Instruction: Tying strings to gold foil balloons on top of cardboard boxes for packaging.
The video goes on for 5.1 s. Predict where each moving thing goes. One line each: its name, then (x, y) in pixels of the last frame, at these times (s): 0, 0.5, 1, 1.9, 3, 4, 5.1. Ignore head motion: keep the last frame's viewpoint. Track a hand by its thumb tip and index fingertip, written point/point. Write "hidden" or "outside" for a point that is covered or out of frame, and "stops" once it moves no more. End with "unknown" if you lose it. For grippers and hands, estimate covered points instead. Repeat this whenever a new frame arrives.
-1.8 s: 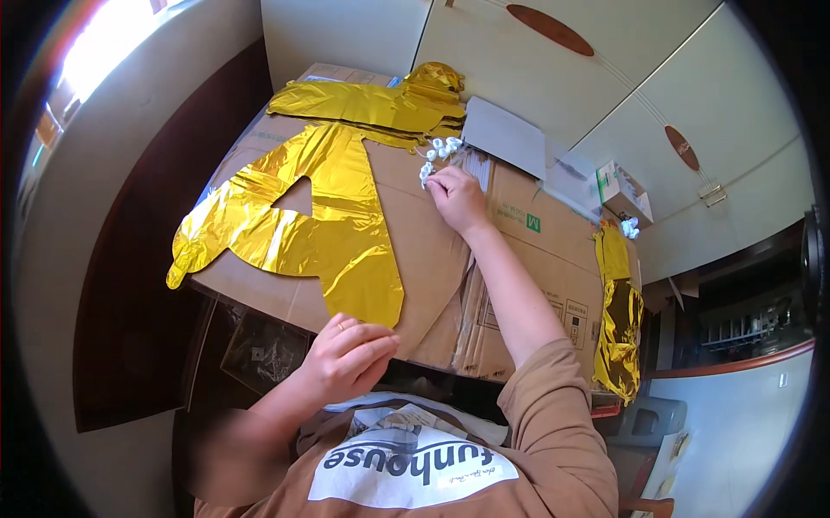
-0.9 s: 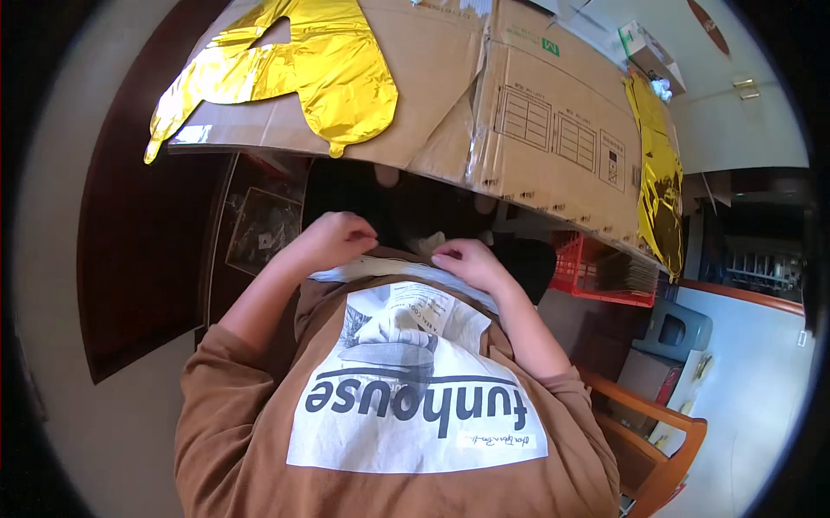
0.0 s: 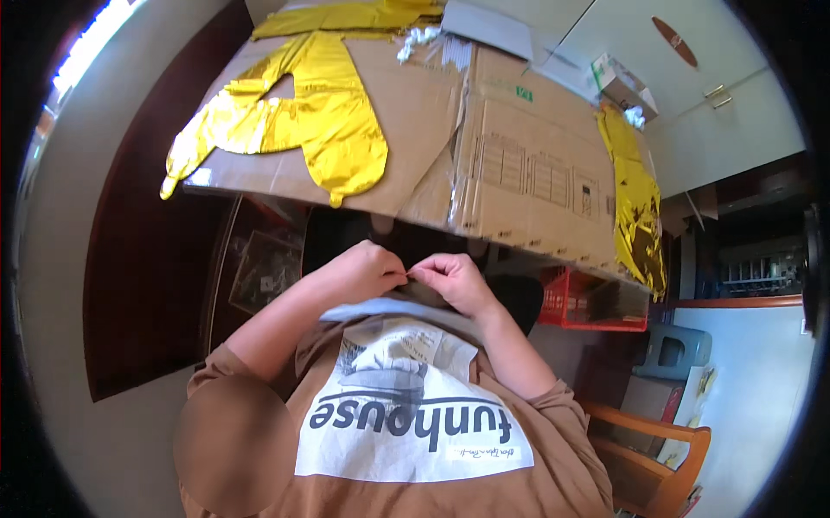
white ribbon string: (409, 275) (413, 263) (390, 260) (383, 230) (428, 181) (443, 214) (417, 135)
left hand: (401, 282)/(401, 278) (381, 286)/(383, 285) (365, 262)/(385, 262) (371, 233)/(377, 240) (417, 159)/(423, 183) (443, 215)/(455, 221) (413, 149)/(429, 146)
right hand: (415, 273)/(411, 274) (437, 243)/(433, 246) (414, 288)/(416, 287) (405, 299)/(418, 295) (449, 229)/(459, 226) (470, 185)/(483, 185) (449, 232)/(461, 227)

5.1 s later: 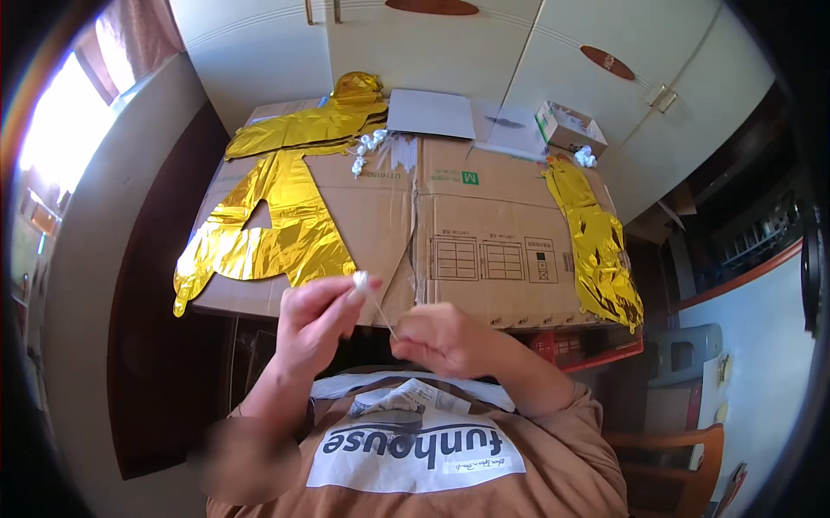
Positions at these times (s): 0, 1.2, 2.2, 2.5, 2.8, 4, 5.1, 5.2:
white ribbon string: (361, 281) (406, 293) (398, 296) (401, 309) (408, 343) (362, 167) hidden hidden
left hand: (360, 293)/(373, 285) (400, 309)/(412, 299) (394, 313)/(405, 295) (392, 329)/(404, 315) (392, 345)/(405, 343) (325, 298)/(336, 283) (377, 383)/(375, 380) (378, 384)/(376, 380)
right hand: (396, 352)/(406, 345) (402, 316)/(413, 308) (411, 304)/(415, 296) (415, 319)/(417, 310) (415, 355)/(413, 333) (360, 162)/(370, 165) (403, 380)/(406, 376) (408, 378)/(411, 374)

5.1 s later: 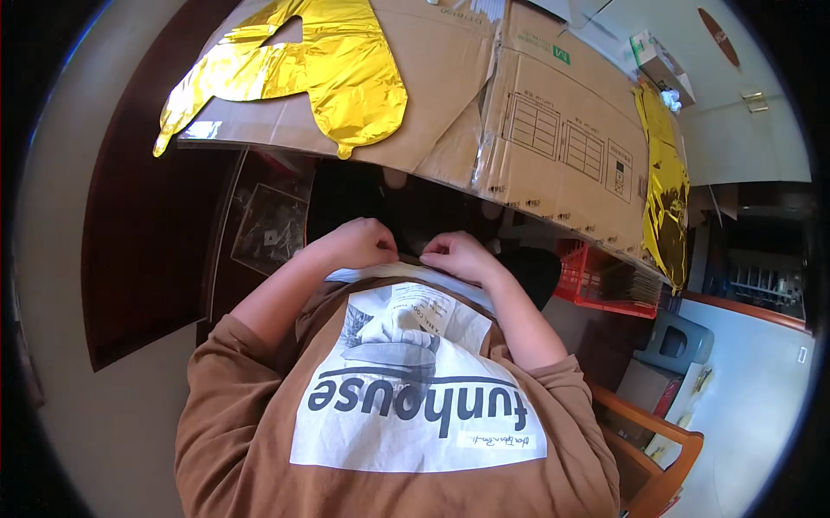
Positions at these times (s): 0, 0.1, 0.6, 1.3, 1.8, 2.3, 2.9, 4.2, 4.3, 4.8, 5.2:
white ribbon string: hidden hidden (417, 254) (426, 242) (501, 233) (470, 170) (498, 203) (501, 151) (455, 94) (530, 210) (471, 59)
left hand: (392, 259)/(390, 255) (392, 260)/(390, 255) (401, 253)/(400, 249) (400, 219)/(404, 211) (458, 279)/(480, 275) (423, 156)/(446, 144) (473, 247)/(483, 249) (478, 200)/(502, 189) (455, 117)/(475, 113) (511, 212)/(527, 210) (467, 82)/(478, 69)
right hand: (424, 262)/(427, 257) (430, 261)/(433, 257) (432, 252)/(434, 251) (460, 206)/(453, 213) (517, 177)/(532, 172) (474, 242)/(490, 238) (506, 148)/(513, 161) (507, 160)/(519, 161) (485, 169)/(497, 162) (523, 132)/(532, 139) (516, 165)/(517, 166)

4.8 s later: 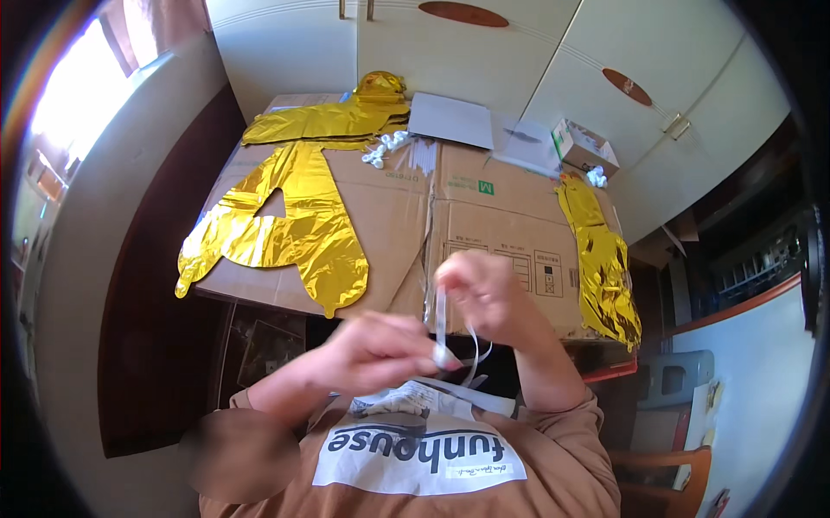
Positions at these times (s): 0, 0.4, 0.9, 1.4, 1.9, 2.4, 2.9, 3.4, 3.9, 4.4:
white ribbon string: (441, 350) (398, 262) (383, 258) (411, 284) (446, 302) (443, 299) (426, 280) (429, 342) (423, 376) (386, 186)
left hand: (427, 354)/(437, 351) (397, 278)/(403, 267) (386, 271)/(400, 263) (414, 300)/(432, 290) (437, 309)/(451, 299) (435, 303)/(454, 304) (423, 295)/(433, 282) (419, 341)/(430, 346) (418, 374)/(423, 378) (352, 296)/(362, 284)
right hand: (433, 303)/(441, 303) (432, 324)/(434, 323) (427, 329)/(434, 328) (434, 298)/(445, 298) (444, 275)/(452, 279) (448, 282)/(457, 287) (439, 298)/(444, 292) (436, 357)/(437, 332) (426, 381)/(433, 372) (381, 179)/(393, 184)

